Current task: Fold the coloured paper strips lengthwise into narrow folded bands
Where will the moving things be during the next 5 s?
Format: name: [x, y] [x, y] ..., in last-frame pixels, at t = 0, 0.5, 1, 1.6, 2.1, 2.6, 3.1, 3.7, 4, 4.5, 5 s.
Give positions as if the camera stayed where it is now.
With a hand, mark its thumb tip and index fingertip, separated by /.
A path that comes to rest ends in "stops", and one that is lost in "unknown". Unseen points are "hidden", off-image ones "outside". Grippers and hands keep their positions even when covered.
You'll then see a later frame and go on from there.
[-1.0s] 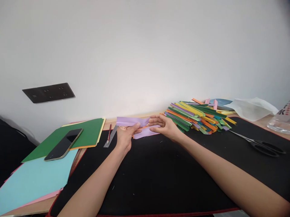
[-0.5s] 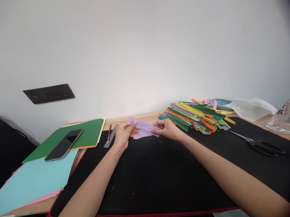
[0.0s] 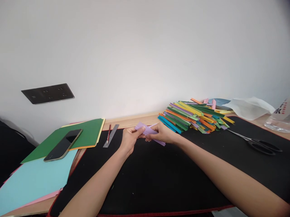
lilac paper strip: [150, 132] [145, 126] [141, 122] [148, 136] [154, 123] [153, 122] [151, 122] [148, 130] stops
left hand: [146, 128]/[146, 130] [140, 124]/[139, 126] [133, 119]/[132, 122] [143, 125]/[144, 128] [146, 129]/[148, 133] [143, 126]/[144, 129] [142, 125]/[143, 128] [145, 127]/[144, 129] [142, 124]/[143, 126] [145, 128]/[144, 125] [143, 126]/[143, 126]
right hand: [148, 138]/[146, 140] [150, 136]/[149, 139] [154, 133]/[155, 135] [149, 139]/[149, 139] [149, 125]/[149, 125] [155, 118]/[157, 119] [166, 110]/[167, 112] [149, 136]/[150, 131] [149, 136]/[150, 130] [148, 134]/[149, 130] [147, 134]/[149, 131]

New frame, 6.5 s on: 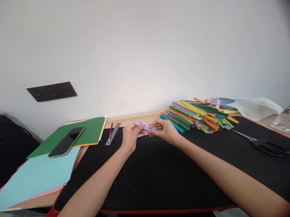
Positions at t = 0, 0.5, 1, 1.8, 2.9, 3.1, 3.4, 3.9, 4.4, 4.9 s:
lilac paper strip: [148, 127] [148, 127] [150, 129] [148, 128] [150, 128] [150, 128] [150, 128] [150, 128] [146, 124] [140, 121]
left hand: [145, 124]/[146, 126] [146, 124]/[146, 126] [146, 125]/[146, 127] [146, 124]/[146, 126] [145, 124]/[147, 128] [145, 124]/[147, 128] [147, 125]/[147, 128] [146, 125]/[146, 127] [142, 122]/[143, 122] [139, 120]/[142, 122]

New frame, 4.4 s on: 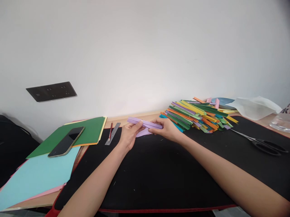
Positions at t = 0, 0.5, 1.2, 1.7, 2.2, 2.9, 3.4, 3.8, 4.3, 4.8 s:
lilac paper strip: [145, 124] [139, 121] [139, 121] [139, 121] [139, 122] [138, 122] [138, 121] [130, 119] [141, 124] [140, 122]
left hand: [142, 121]/[143, 122] [139, 119]/[141, 121] [137, 119]/[140, 122] [138, 118]/[138, 122] [137, 118]/[137, 123] [137, 118]/[136, 123] [140, 121]/[138, 122] [134, 117]/[132, 119] [145, 124]/[144, 123] [142, 122]/[141, 123]
right hand: [150, 131]/[149, 127] [150, 128]/[153, 126] [152, 123]/[154, 123] [151, 124]/[154, 124] [150, 124]/[153, 124] [150, 124]/[154, 125] [151, 124]/[155, 125] [156, 119]/[161, 120] [146, 130]/[145, 126] [148, 129]/[148, 125]

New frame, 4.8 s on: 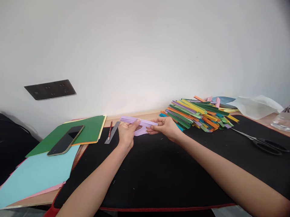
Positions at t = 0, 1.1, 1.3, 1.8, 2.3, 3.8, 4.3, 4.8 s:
lilac paper strip: [140, 121] [141, 120] [140, 120] [140, 122] [147, 129] hidden hidden [172, 121]
left hand: [142, 121]/[141, 121] [133, 116]/[133, 116] [137, 119]/[135, 115] [140, 120]/[138, 119] [147, 125]/[146, 126] unknown
right hand: [148, 128]/[148, 124] [153, 123]/[149, 118] [154, 124]/[148, 118] [152, 126]/[150, 127] [149, 130]/[147, 134] [180, 110]/[181, 109] unknown

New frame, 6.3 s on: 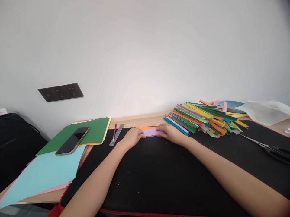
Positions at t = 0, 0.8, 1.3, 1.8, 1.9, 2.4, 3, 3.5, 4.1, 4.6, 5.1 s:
lilac paper strip: [152, 133] [150, 123] [149, 123] [149, 127] [149, 127] [154, 129] [155, 134] stops
left hand: [146, 136]/[146, 138] [140, 124]/[139, 118] [149, 128]/[148, 127] [149, 127]/[146, 122] [151, 129]/[149, 124] [148, 125]/[147, 122] [150, 127]/[151, 126] [150, 126]/[150, 125] [150, 126]/[151, 126] [149, 125]/[150, 125] [149, 125]/[150, 125]
right hand: [157, 134]/[155, 132] [159, 124]/[156, 127] [158, 125]/[155, 127] [154, 135]/[156, 130] [154, 134]/[153, 125] [152, 136]/[150, 136] [152, 140]/[150, 142] [152, 136]/[150, 140] [151, 136]/[151, 142] stops

